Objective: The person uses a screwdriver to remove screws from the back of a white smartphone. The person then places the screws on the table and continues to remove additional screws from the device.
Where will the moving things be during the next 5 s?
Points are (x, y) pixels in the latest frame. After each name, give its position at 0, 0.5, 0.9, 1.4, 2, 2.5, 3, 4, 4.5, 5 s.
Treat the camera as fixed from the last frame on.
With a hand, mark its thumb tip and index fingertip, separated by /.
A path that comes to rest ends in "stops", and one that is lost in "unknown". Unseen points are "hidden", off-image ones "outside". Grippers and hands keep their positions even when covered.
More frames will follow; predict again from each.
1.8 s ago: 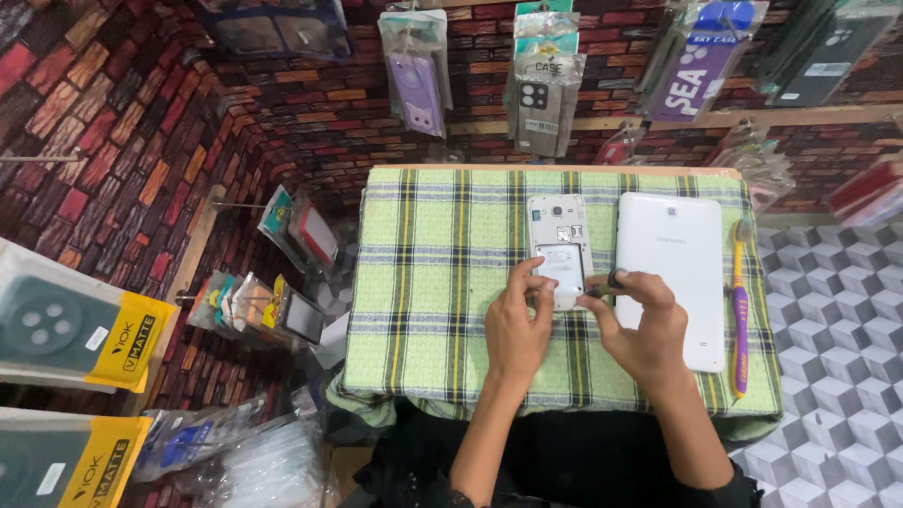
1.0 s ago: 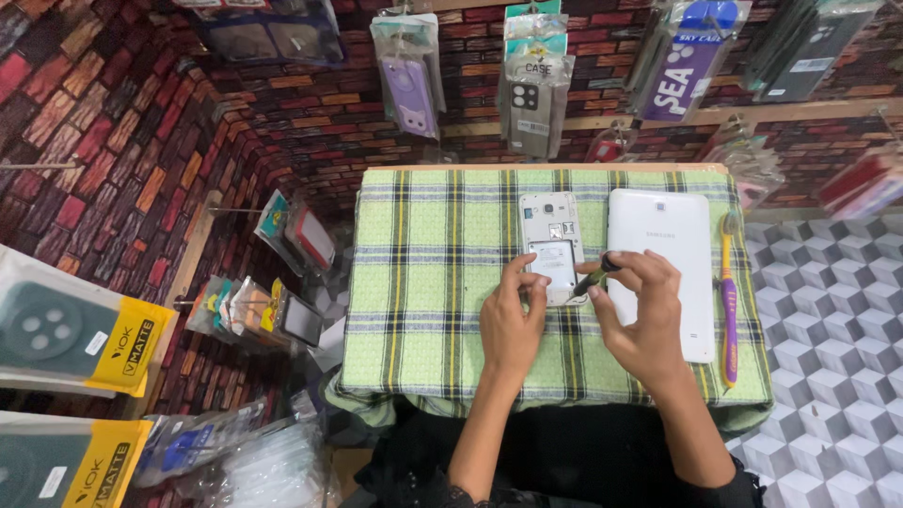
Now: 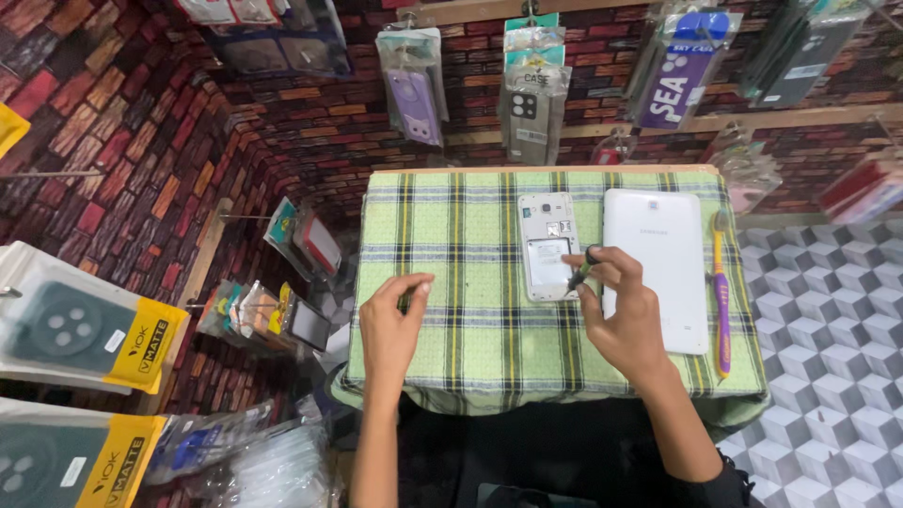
black and green precision screwdriver: (580, 274) (580, 267) (582, 263) (578, 262) (579, 274) (605, 279) (633, 287) (641, 295) stops
left hand: (425, 282)/(426, 273) (446, 307)/(447, 298) (456, 310)/(454, 303) (458, 313)/(453, 306) (478, 291)/(475, 287) (466, 257)/(468, 254) (495, 255)/(491, 252) (565, 303)/(559, 286) (569, 306)/(565, 291) (555, 291)/(554, 280)
right hand: (579, 287)/(597, 252) (566, 277)/(595, 245) (563, 277)/(604, 236) (573, 279)/(592, 235) (563, 285)/(592, 255) (571, 283)/(634, 264) (591, 291)/(671, 275) (595, 298)/(680, 281) (596, 300)/(677, 282) (606, 294)/(683, 284)

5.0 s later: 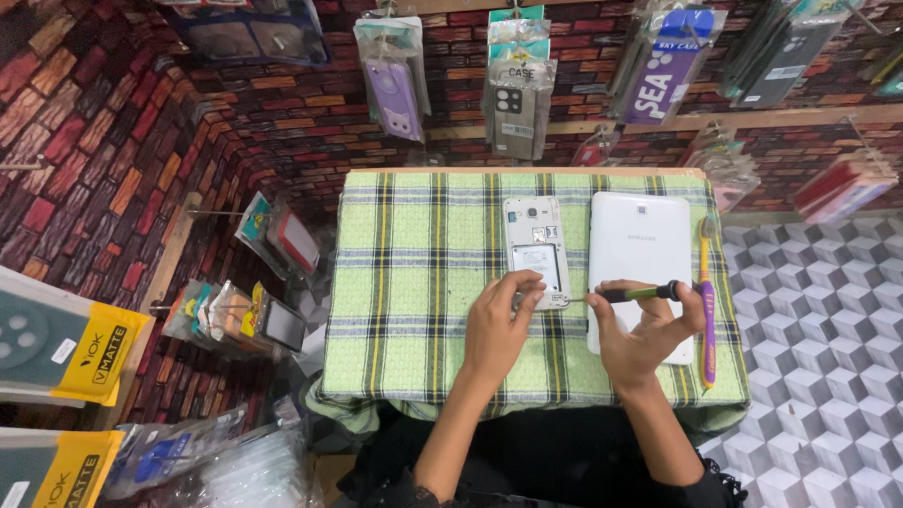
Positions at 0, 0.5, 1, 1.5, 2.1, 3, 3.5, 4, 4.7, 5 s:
black and green precision screwdriver: (628, 294) (623, 287) (625, 286) (625, 286) (623, 287) (605, 272) (593, 270) (592, 269) (597, 268) (627, 254)
left hand: (539, 291)/(538, 279) (540, 289)/(535, 280) (542, 290)/(537, 280) (541, 289)/(536, 279) (540, 289)/(536, 280) (534, 285)/(533, 276) (533, 285)/(532, 275) (533, 280)/(534, 272) (535, 283)/(536, 273) (558, 294)/(557, 292)
right hand: (590, 294)/(666, 285) (587, 289)/(660, 274) (588, 287)/(661, 273) (588, 287)/(661, 272) (587, 287)/(659, 273) (597, 277)/(639, 248) (583, 283)/(622, 247) (585, 279)/(618, 243) (580, 273)/(627, 244) (593, 256)/(668, 237)

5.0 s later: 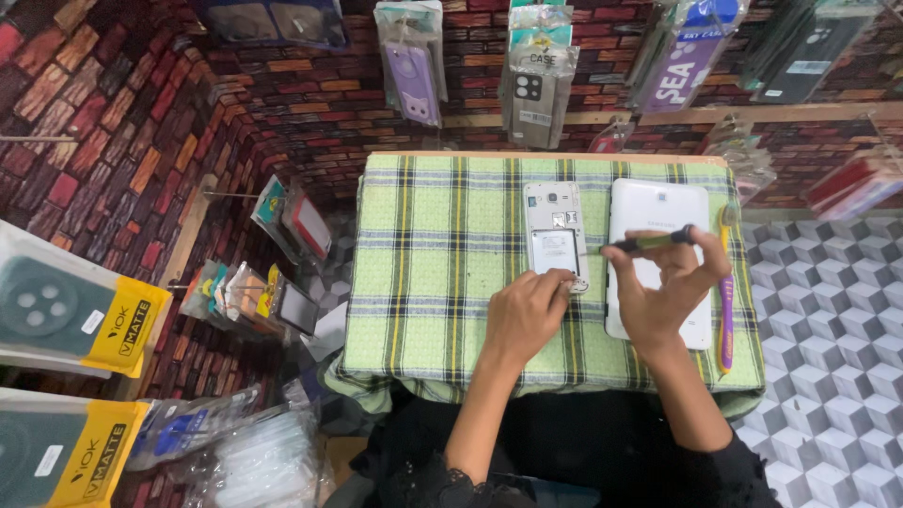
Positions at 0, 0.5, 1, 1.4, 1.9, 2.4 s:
black and green precision screwdriver: (642, 244) (612, 141) (595, 176) (582, 185) (582, 187) (587, 180)
left hand: (570, 283)/(569, 281) (540, 268)/(541, 264) (545, 276)/(547, 271) (541, 278)/(545, 272) (540, 280)/(544, 274) (549, 448)/(542, 429)
right hand: (607, 245)/(685, 227) (587, 156)/(646, 112) (581, 185)/(624, 146) (570, 195)/(606, 160) (577, 191)/(610, 157) (585, 186)/(616, 151)

